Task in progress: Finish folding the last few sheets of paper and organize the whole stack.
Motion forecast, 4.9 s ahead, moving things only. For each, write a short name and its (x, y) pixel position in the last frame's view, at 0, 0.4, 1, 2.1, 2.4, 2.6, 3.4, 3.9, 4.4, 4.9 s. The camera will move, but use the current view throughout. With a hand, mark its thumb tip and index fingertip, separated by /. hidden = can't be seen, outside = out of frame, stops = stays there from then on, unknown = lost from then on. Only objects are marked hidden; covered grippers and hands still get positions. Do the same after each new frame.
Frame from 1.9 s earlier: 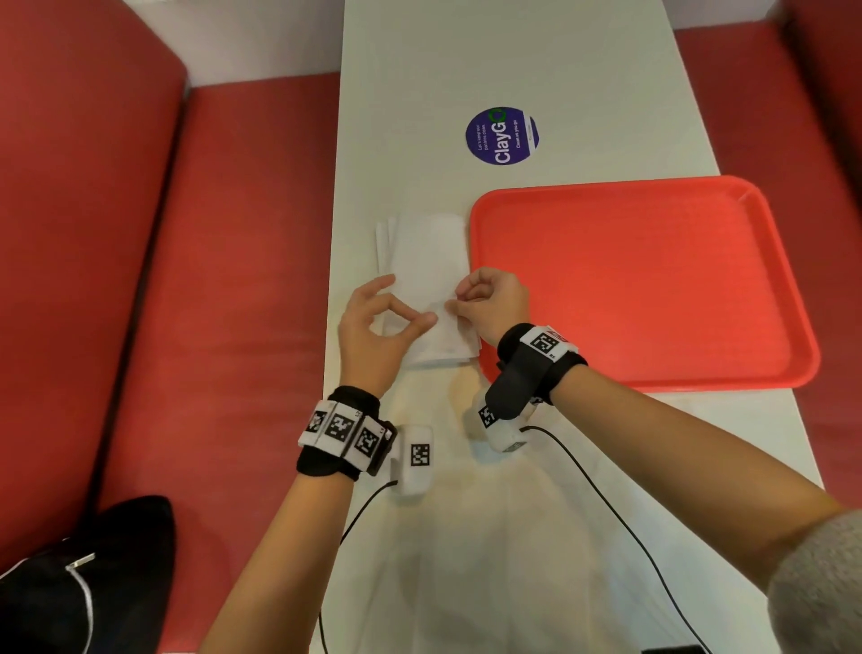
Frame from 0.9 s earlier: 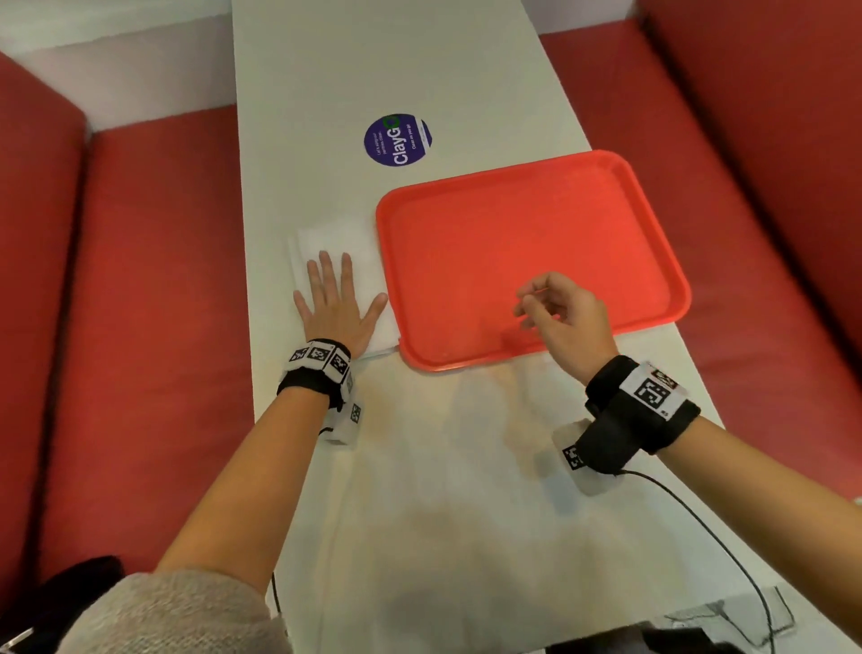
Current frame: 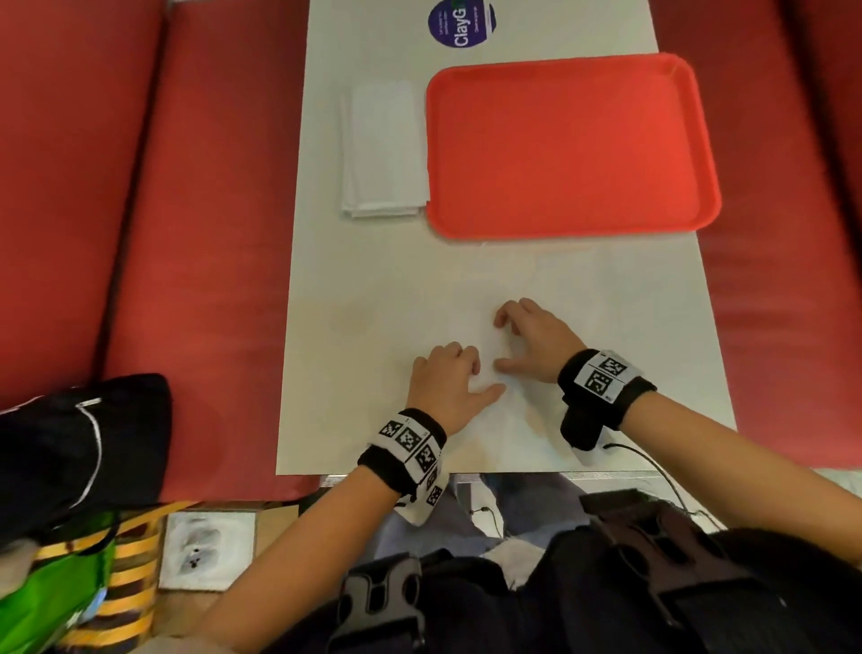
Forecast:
white paper sheet: (490, 371) (502, 376) (441, 261) (446, 241) (410, 185) (392, 138) (383, 128) hidden hidden hidden
white paper sheet: hidden hidden hidden hidden hidden hidden hidden (574, 336) (588, 338) (521, 215)
left hand: (500, 383)/(473, 373) (499, 397)/(480, 379) (419, 256)/(414, 258) (418, 246)/(408, 191) (382, 177)/(370, 139) (368, 134)/(364, 106) (383, 181)/(410, 161) (574, 400)/(548, 366) (559, 361)/(549, 360) (483, 231)/(462, 229)
right hand: (495, 366)/(500, 328) (525, 340)/(510, 325) (492, 268)/(505, 216) (464, 201)/(478, 176) (431, 175)/(429, 150) (411, 133)/(410, 106) (453, 154)/(456, 136) (607, 342)/(607, 323) (615, 330)/(612, 318) (568, 240)/(553, 259)

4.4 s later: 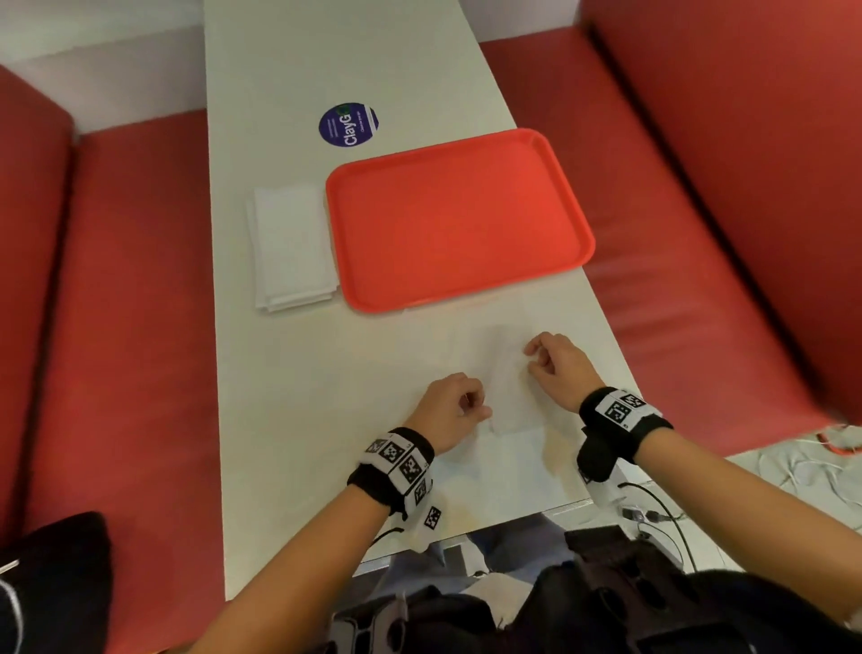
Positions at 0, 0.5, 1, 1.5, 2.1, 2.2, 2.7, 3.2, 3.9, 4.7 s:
white paper sheet: (512, 382) (414, 292) (374, 326) (343, 299) (286, 232) (289, 235) (291, 236) hidden hidden hidden
white paper sheet: hidden hidden hidden hidden hidden hidden hidden (556, 339) (613, 314) (349, 281)
left hand: (488, 410)/(478, 412) (372, 318)/(354, 320) (343, 351)/(335, 355) (337, 316)/(305, 261) (281, 237)/(260, 196) (285, 245)/(267, 202) (274, 260)/(288, 212) (518, 359)/(527, 325) (619, 309)/(582, 300) (300, 269)/(310, 272)
right hand: (535, 368)/(530, 357) (463, 303)/(458, 320) (367, 305)/(365, 292) (348, 255)/(351, 269) (300, 228)/(279, 178) (303, 231)/(291, 202) (328, 234)/(327, 211) (568, 323)/(580, 301) (590, 337)/(595, 339) (379, 256)/(375, 250)

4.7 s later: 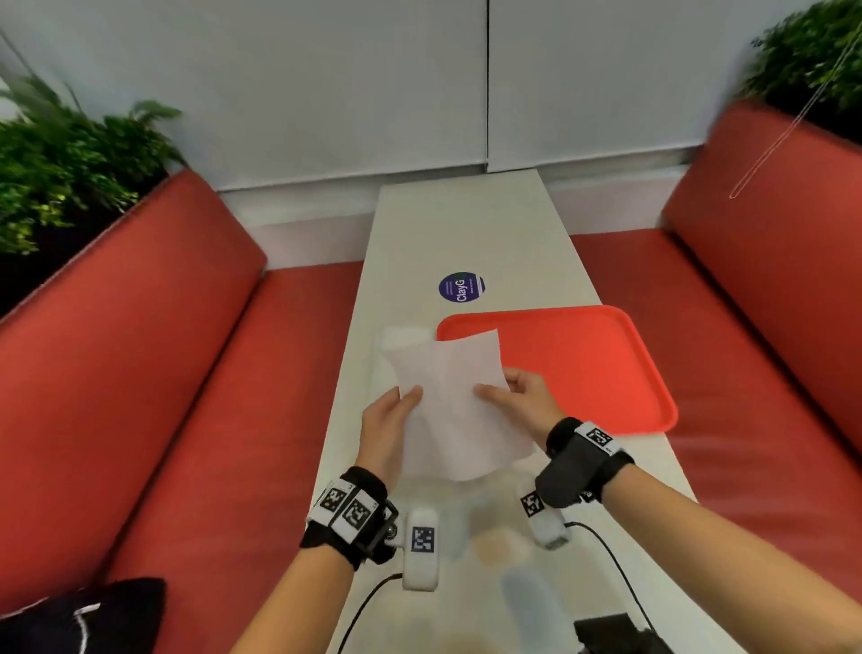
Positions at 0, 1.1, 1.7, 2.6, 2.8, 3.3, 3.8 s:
stack of folded white paper: (401, 345) (401, 345) (401, 345) (400, 360) (418, 346) (474, 358) (476, 365)
white paper sheet: (455, 405) (404, 349) (404, 365) hidden hidden hidden hidden
left hand: (422, 390)/(427, 393) (390, 362)/(389, 330) (395, 368)/(373, 349) (394, 351)/(387, 350) (417, 344)/(405, 337) (465, 354)/(442, 338) (461, 367)/(448, 348)
right hand: (480, 390)/(477, 385) (413, 357)/(413, 334) (406, 365)/(418, 346) (417, 338)/(440, 332) (430, 330)/(442, 324) (483, 348)/(502, 333) (488, 354)/(509, 345)

